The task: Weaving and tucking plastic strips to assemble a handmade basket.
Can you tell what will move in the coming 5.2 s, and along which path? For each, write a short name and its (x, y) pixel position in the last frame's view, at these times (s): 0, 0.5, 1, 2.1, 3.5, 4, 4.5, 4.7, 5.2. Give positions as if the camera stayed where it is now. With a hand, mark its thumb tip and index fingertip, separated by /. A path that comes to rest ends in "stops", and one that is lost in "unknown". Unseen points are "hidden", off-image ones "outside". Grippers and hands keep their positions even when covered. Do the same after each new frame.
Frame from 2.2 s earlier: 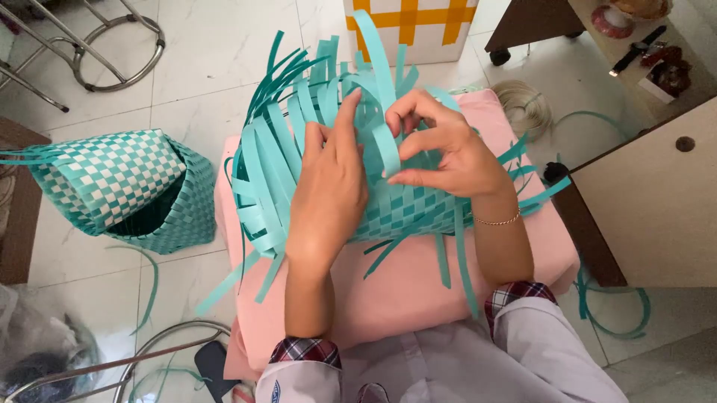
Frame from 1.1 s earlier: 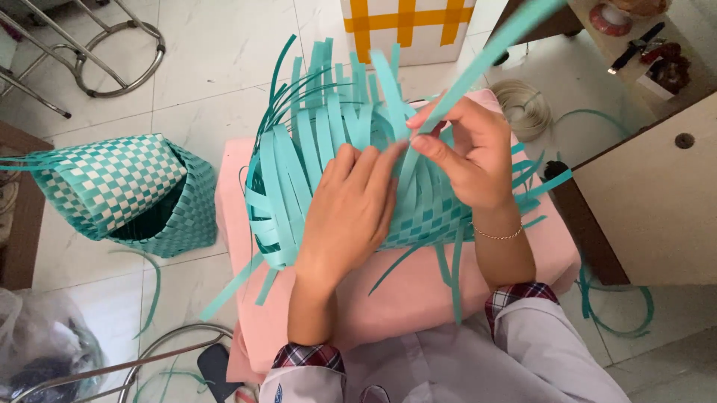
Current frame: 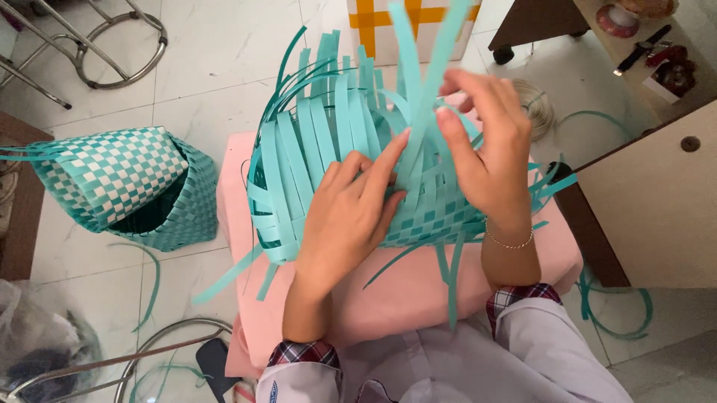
partly woven teal plastic basket: (367, 174) (365, 171) (367, 171) (366, 172) (361, 168) (355, 164) (355, 161) (357, 158) (362, 157)
left hand: (400, 186)/(404, 137) (391, 180)/(396, 125) (395, 177)/(407, 126) (388, 176)/(389, 129) (365, 164)/(362, 138) (367, 157)/(359, 160) (366, 149)/(355, 117) (384, 168)/(395, 155) (393, 158)/(415, 157)
right hand: (445, 107)/(439, 85) (420, 142)/(437, 137) (438, 133)/(462, 142) (421, 152)/(418, 144) (412, 166)/(417, 159) (396, 140)/(408, 138) (399, 137)/(408, 138) (404, 136)/(411, 139) (410, 133)/(417, 133)

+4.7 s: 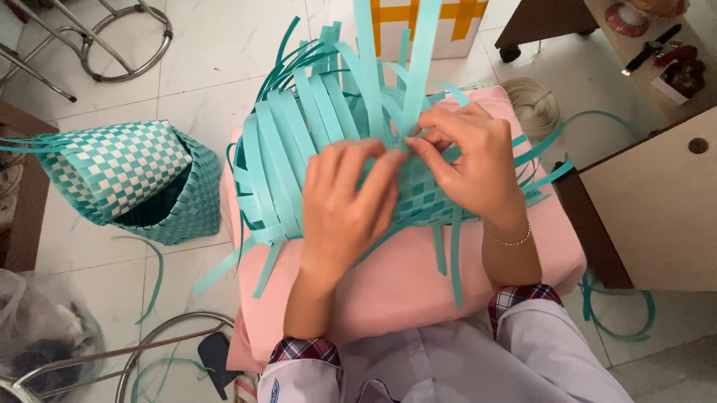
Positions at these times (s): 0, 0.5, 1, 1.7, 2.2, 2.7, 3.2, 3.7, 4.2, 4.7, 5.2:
partly woven teal plastic basket: (363, 157) (368, 155) (359, 160) (359, 159) (353, 158) (347, 159) (345, 163) (354, 166) (351, 167) (337, 163) (333, 161)
left hand: (390, 168)/(402, 154) (400, 157)/(422, 156) (396, 146)/(399, 155) (399, 149)/(400, 154) (375, 139)/(376, 143) (371, 137)/(369, 142) (360, 133)/(353, 137) (404, 174)/(400, 162) (414, 175)/(401, 177) (381, 147)/(364, 157) (370, 144)/(354, 147)
right hand: (411, 135)/(417, 138) (417, 132)/(424, 132) (485, 139)/(484, 157) (424, 170)/(414, 139) (396, 153)/(421, 159) (392, 160)/(415, 156) (402, 138)/(405, 143) (411, 118)/(425, 128) (481, 77)/(439, 78) (436, 116)/(414, 83) (407, 144)/(440, 131)

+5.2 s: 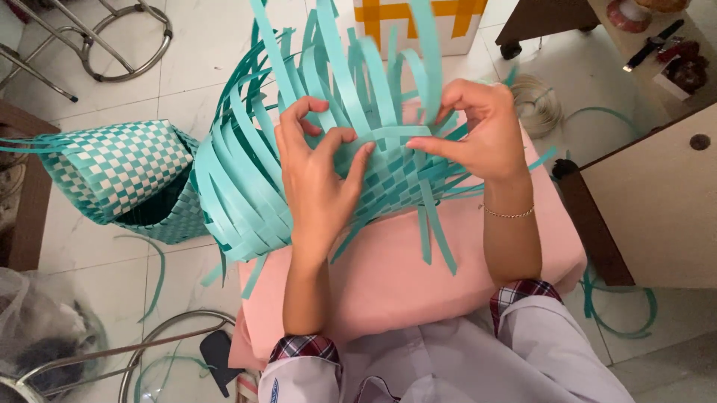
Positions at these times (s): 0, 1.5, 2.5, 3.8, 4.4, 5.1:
partly woven teal plastic basket: (332, 159) (336, 158) (347, 163) (370, 182) (380, 180) (380, 180)
left hand: (369, 141)/(353, 144) (374, 155)/(356, 165) (356, 148)/(325, 90) (316, 181)/(301, 152) (306, 193)/(290, 158) (303, 149)/(288, 136)
right hand: (406, 141)/(440, 127) (416, 128)/(409, 119) (439, 159)/(439, 168) (469, 243)/(468, 243) (489, 228)/(480, 226) (463, 256)/(464, 263)

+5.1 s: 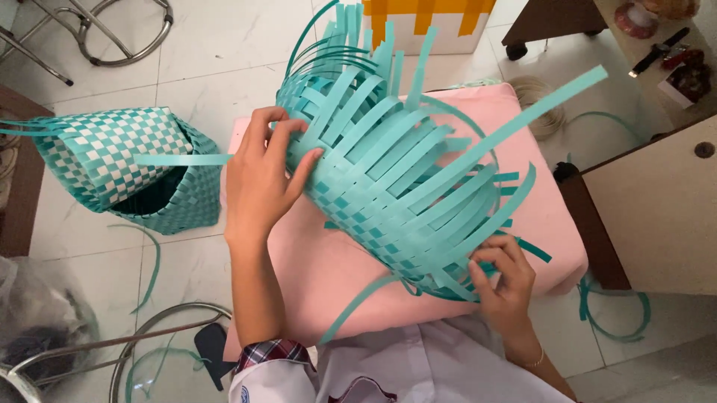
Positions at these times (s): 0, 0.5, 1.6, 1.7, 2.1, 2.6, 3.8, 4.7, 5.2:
partly woven teal plastic basket: (392, 179) (392, 177) (388, 187) (388, 187) (387, 189) (385, 182) (367, 148) (381, 157) (380, 152)
left hand: (316, 145)/(300, 130) (314, 139)/(301, 127) (297, 140)/(309, 131) (295, 137)/(305, 128) (310, 146)/(319, 123) (281, 144)/(284, 143) (289, 202)/(265, 186) (297, 174)/(282, 153) (296, 163)/(269, 146)
right hand: (472, 259)/(472, 266) (472, 265)/(466, 266) (462, 286)/(458, 291) (461, 283)/(459, 288) (460, 285)/(458, 292) (466, 272)/(465, 276) (484, 144)/(483, 155) (490, 209)/(490, 210) (485, 227)/(477, 229)

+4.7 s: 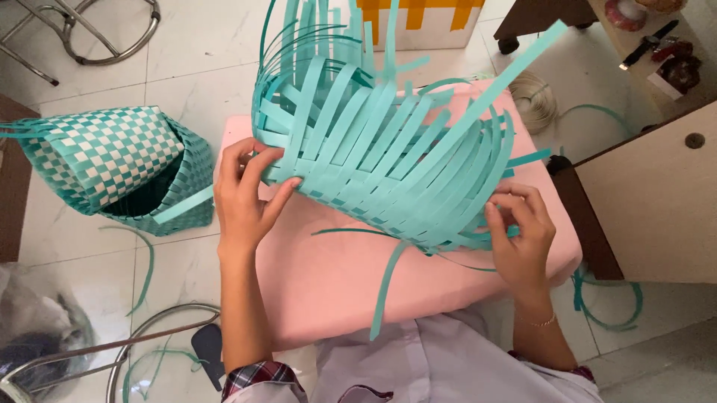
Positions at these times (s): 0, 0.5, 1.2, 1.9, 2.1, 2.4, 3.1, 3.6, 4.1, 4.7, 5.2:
partly woven teal plastic basket: (379, 151) (377, 146) (357, 140) (351, 149) (353, 150) (363, 155) (364, 163) (358, 157) (351, 156) (351, 156) (356, 145)
left hand: (295, 170)/(279, 150) (293, 159)/(265, 142) (274, 176)/(245, 171) (302, 206)/(262, 194) (302, 193)/(269, 184) (306, 187)/(276, 173) (417, 215)/(403, 166) (404, 198)/(388, 159) (395, 192)/(386, 157) (387, 184)/(385, 166) (384, 189)/(380, 162)
right hand: (489, 202)/(488, 203) (484, 221)/(476, 222) (468, 168)/(476, 192) (464, 100)/(471, 121) (475, 134)/(473, 141) (481, 143)/(481, 159) (479, 148)/(487, 181) (419, 211)/(458, 161) (406, 211)/(437, 180) (406, 211)/(451, 165) (411, 204)/(448, 166)

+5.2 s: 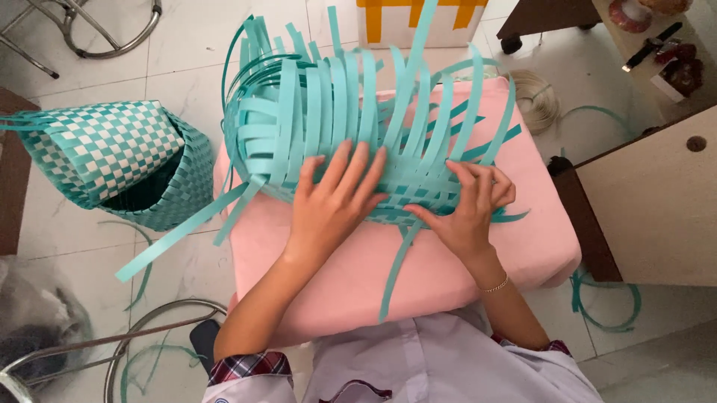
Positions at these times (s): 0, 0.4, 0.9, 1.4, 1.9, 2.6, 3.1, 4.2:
partly woven teal plastic basket: (356, 140) (352, 144) (354, 139) (351, 136) (339, 138) (334, 128) (341, 129) (347, 125)
left hand: (384, 185)/(381, 156) (379, 189)/(377, 149) (343, 181)/(343, 161) (210, 182)/(244, 143) (276, 200)/(263, 152) (290, 179)/(280, 166) (319, 176)/(309, 176) (280, 199)/(281, 174)
right hand: (410, 200)/(448, 162) (408, 200)/(444, 158) (405, 197)/(438, 155) (400, 202)/(429, 160) (406, 196)/(424, 154) (408, 163)/(421, 119) (408, 165)/(423, 120) (413, 166)/(430, 119)

